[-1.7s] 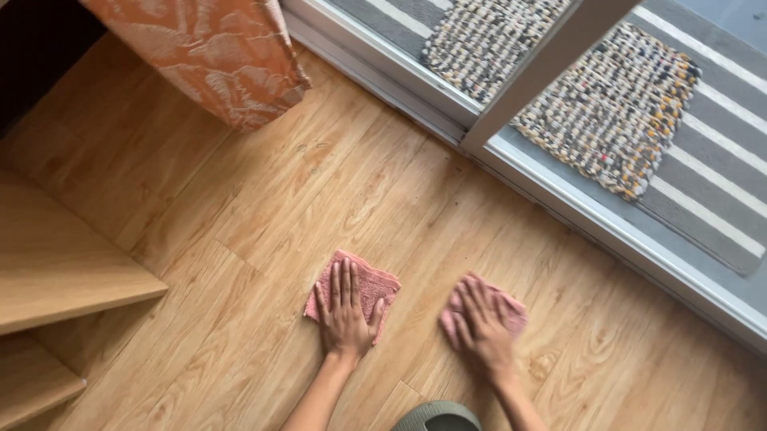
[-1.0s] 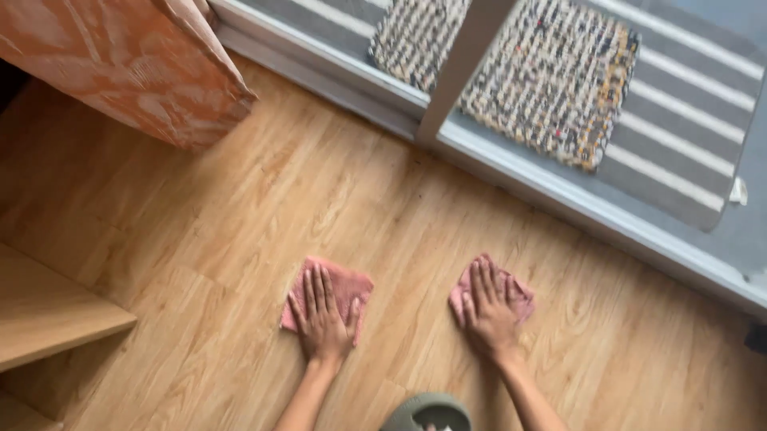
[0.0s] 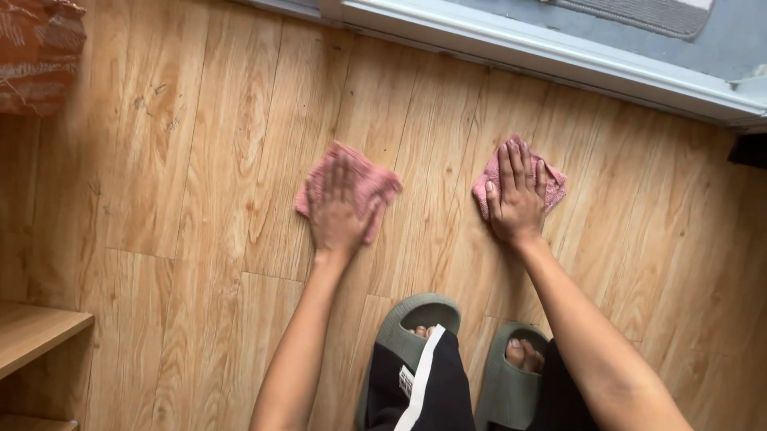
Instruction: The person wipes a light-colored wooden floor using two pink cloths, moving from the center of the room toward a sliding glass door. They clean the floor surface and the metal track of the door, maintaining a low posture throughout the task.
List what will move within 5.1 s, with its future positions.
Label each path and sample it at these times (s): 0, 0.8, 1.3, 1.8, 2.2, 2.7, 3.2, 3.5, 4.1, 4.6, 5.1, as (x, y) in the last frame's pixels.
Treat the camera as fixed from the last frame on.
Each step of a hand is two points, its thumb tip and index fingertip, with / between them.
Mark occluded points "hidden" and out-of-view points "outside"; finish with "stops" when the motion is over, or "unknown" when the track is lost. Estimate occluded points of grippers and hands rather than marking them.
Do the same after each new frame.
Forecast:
salmon pink cloth: (348, 193) (311, 140) (405, 172) (313, 112) (370, 156) (447, 161) (508, 176) (504, 176) (506, 171) (510, 172) (518, 169)
mauve pink cloth: (519, 183) (521, 177) (523, 179) (523, 176) (578, 214) (659, 260) (689, 256) (657, 204) (682, 214) (645, 250) (640, 197)
left hand: (383, 196)/(356, 156) (346, 149)/(322, 104) (434, 183)/(419, 134) (336, 100)/(288, 84) (399, 161)/(365, 123) (482, 168)/(452, 124) (536, 188)/(524, 146) (531, 187)/(518, 145) (534, 184)/(522, 142) (537, 186)/(525, 144) (540, 183)/(531, 142)
right hand: (487, 178)/(502, 143) (488, 178)/(501, 141) (488, 180)/(501, 143) (489, 181)/(498, 144) (546, 224)/(549, 188) (635, 241)/(671, 222) (658, 241)/(682, 216) (632, 190)/(665, 167) (657, 196)/(690, 175) (611, 241)/(630, 211) (609, 194)/(635, 158)

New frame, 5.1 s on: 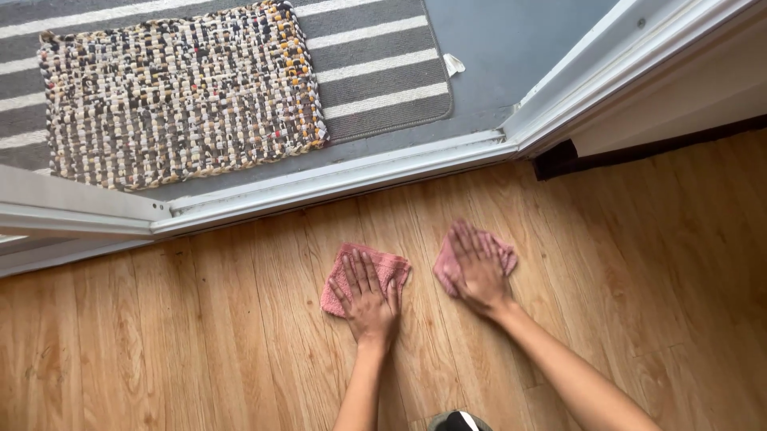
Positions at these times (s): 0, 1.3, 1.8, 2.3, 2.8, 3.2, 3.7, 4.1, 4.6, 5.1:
salmon pink cloth: (366, 283) (373, 346) (372, 344) (369, 348) (373, 343) (375, 344) (372, 345) (374, 345) (375, 346) (376, 339)
mauve pink cloth: (475, 260) (716, 42) outside (669, 84) (641, 101) (625, 111) (602, 228) (526, 196) (589, 197) (532, 204)
left hand: (394, 283)/(364, 257) (398, 347)/(377, 317) (397, 344)/(375, 314) (393, 348)/(373, 319) (400, 344)/(378, 317) (402, 345)/(380, 316) (397, 345)/(376, 316) (398, 348)/(377, 318) (399, 346)/(377, 318) (401, 340)/(379, 313)
right hand: (448, 269)/(454, 230) (680, 48)/outside outside (650, 81)/(737, 53) unknown

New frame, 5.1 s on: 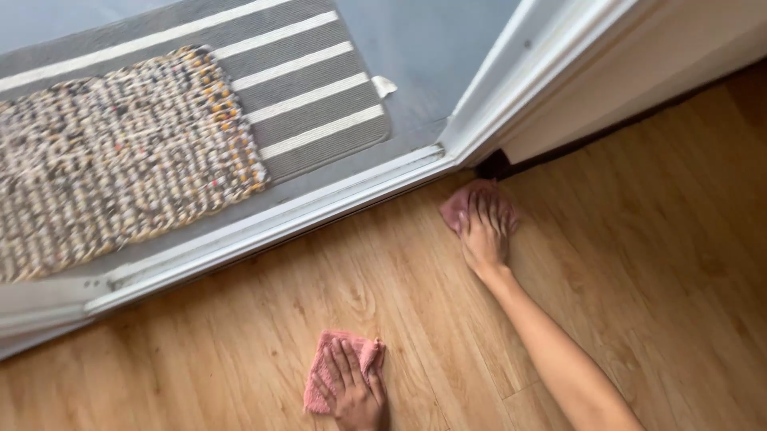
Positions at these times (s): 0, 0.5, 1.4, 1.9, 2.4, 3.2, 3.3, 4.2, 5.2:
salmon pink cloth: (344, 372) (341, 377) (365, 349) (283, 357) (285, 354) (285, 355) (285, 354) (285, 353) (321, 352)
mauve pink cloth: (479, 210) (515, 284) (462, 305) (602, 281) (501, 321) (569, 256) (543, 268) (568, 255) (530, 269)
left hand: (370, 369)/(343, 346) (367, 371)/(341, 347) (397, 344)/(363, 319) (313, 336)/(266, 327) (314, 336)/(268, 326) (314, 336)/(268, 326) (314, 336)/(268, 325) (314, 335)/(268, 324) (353, 336)/(308, 324)
right hand: (463, 216)/(472, 194) (501, 296)/(503, 264) (447, 321)/(449, 283) (576, 281)/(599, 260) (483, 336)/(491, 299) (548, 260)/(555, 228) (518, 280)/(525, 245) (540, 255)/(552, 229) (504, 285)/(519, 252)

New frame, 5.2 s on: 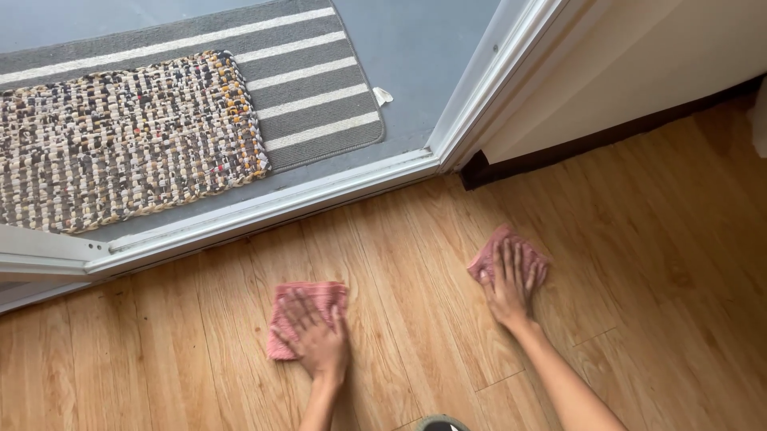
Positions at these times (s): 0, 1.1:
salmon pink cloth: (307, 320) (372, 291)
left hand: (338, 308)/(297, 292) (393, 298)/(370, 269)
right hand: (484, 273)/(499, 243) (480, 291)/(489, 258)

